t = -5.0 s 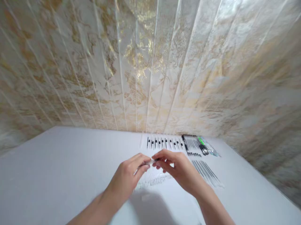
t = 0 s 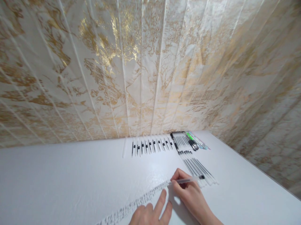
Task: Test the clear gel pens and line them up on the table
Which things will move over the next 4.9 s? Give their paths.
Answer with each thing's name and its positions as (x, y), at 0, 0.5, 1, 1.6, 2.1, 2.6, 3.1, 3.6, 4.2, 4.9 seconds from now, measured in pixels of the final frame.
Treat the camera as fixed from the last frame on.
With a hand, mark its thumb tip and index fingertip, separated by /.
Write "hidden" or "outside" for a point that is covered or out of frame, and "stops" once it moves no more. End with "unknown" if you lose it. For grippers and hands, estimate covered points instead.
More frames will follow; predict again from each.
clear gel pen: (187, 180) (187, 180) (187, 178) (187, 177) (186, 177) (187, 177) (186, 177) (190, 175) (191, 179) (152, 172)
right hand: (173, 182)/(176, 187) (173, 179)/(174, 183) (175, 181)/(176, 186) (174, 179)/(175, 184) (173, 180)/(175, 185) (174, 179)/(177, 184) (174, 180)/(176, 184) (176, 174)/(178, 179) (179, 176)/(178, 176) (150, 176)/(153, 180)

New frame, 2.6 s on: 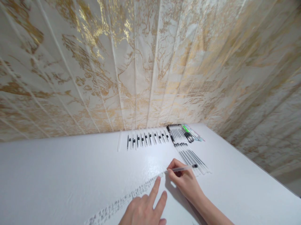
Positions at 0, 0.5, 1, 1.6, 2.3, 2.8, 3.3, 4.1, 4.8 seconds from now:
clear gel pen: (182, 169) (181, 168) (185, 166) (186, 170) (147, 166) (144, 175) (181, 133) (202, 159) hidden
left hand: (157, 218)/(163, 194) (156, 220)/(163, 194) (155, 220)/(164, 196) outside/(119, 223) (136, 186)/(136, 188) (136, 188)/(136, 191) (146, 192)/(146, 186) (145, 191)/(147, 190) (127, 138)/(130, 132)
right hand: (169, 170)/(172, 175) (169, 171)/(171, 176) (171, 166)/(173, 171) (174, 168)/(174, 168) (144, 172)/(147, 175) (141, 175)/(144, 178) (180, 140)/(182, 147) (205, 153)/(199, 154) (212, 151)/(204, 151)

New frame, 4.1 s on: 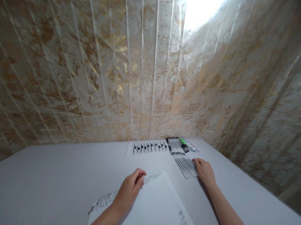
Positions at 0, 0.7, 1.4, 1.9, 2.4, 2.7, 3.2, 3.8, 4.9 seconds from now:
clear gel pen barrel: hidden hidden hidden (122, 173) (120, 169) (119, 168) (119, 167) (105, 159) (127, 169)
black ink refill: hidden hidden hidden hidden (133, 165) (137, 160) (135, 162) hidden hidden
black pen end plug: hidden hidden hidden (126, 173) hidden hidden hidden (115, 176) (132, 168)
clear pen cap: hidden hidden hidden (136, 171) (128, 179) (128, 179) (128, 179) hidden hidden
left hand: (145, 176)/(146, 178) (134, 145)/(137, 141) (126, 160)/(132, 157) (120, 177)/(131, 171) (123, 171)/(123, 172) (121, 170)/(122, 171) (120, 168)/(121, 169) (109, 159)/(111, 153) (128, 173)/(132, 170)
right hand: (196, 160)/(193, 162) (200, 158)/(196, 159) (199, 157)/(195, 158) (143, 170)/(137, 167) (146, 160)/(143, 162) (149, 156)/(147, 158) (146, 157)/(145, 159) (123, 175)/(118, 171) (133, 170)/(133, 171)

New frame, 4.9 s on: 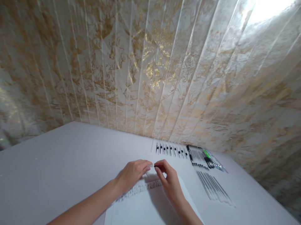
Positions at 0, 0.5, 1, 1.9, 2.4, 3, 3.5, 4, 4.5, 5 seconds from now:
clear gel pen barrel: (150, 166) (150, 168) (151, 171) (150, 172) (151, 173) (150, 173) (149, 166) (193, 162) (192, 176) (189, 177)
black pen end plug: (156, 166) (154, 168) (154, 170) hidden hidden hidden (154, 166) (215, 168) (206, 177) (201, 177)
left hand: (149, 169)/(153, 167) (150, 170)/(153, 169) (149, 172)/(152, 174) (149, 173)/(151, 176) (150, 174)/(151, 178) (150, 173)/(152, 175) (152, 167)/(153, 168) (158, 175)/(161, 161) (156, 190)/(159, 175) (156, 190)/(159, 175)
right hand: (156, 168)/(155, 169) (155, 171)/(153, 169) (156, 168)/(156, 178) (154, 169)/(155, 177) (154, 170)/(156, 182) (154, 170)/(156, 181) (153, 171)/(153, 179) (176, 158)/(172, 158) (180, 176)/(182, 180) (178, 178)/(179, 182)

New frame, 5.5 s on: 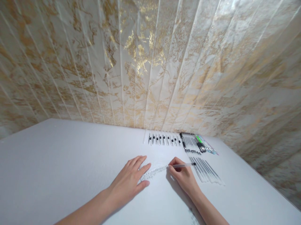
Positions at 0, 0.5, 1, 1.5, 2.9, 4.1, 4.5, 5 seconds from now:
clear gel pen barrel: (182, 165) (182, 165) (186, 162) (180, 168) (216, 163) hidden hidden hidden
black pen end plug: (194, 164) (194, 163) (199, 158) (197, 169) hidden hidden hidden hidden
left hand: (148, 182)/(151, 166) (148, 182)/(151, 167) (138, 174)/(149, 164) (142, 169)/(143, 170) (160, 212)/(164, 184) (148, 161)/(152, 151) (150, 136)/(154, 132) (145, 142)/(151, 139)
right hand: (170, 167)/(172, 171) (171, 168)/(173, 171) (172, 163)/(174, 167) (166, 168)/(167, 169) (216, 165)/(216, 170) (191, 161)/(187, 159) (160, 178)/(153, 177) (161, 178)/(153, 176)

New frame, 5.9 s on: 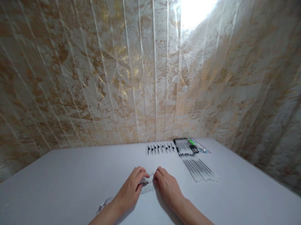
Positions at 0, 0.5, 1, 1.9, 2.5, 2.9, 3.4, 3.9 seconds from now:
clear gel pen barrel: (145, 181) (138, 177) (139, 176) (135, 172) (131, 170) (128, 169) (135, 217) (142, 191)
black ink refill: hidden (152, 170) (156, 171) (149, 169) (147, 186) (145, 199) (143, 219) (153, 190)
left hand: (140, 185)/(150, 180) (138, 180)/(142, 177) (135, 180)/(141, 177) (134, 178)/(141, 176) (143, 182)/(150, 167) (133, 172)/(134, 174) outside/(134, 223) (145, 196)/(147, 194)
right hand: (159, 179)/(154, 181) (166, 165)/(163, 167) (169, 164)/(167, 166) (163, 166)/(159, 166) (150, 185)/(144, 181) (149, 199)/(145, 197) (153, 181)/(149, 180) (158, 164)/(153, 173)

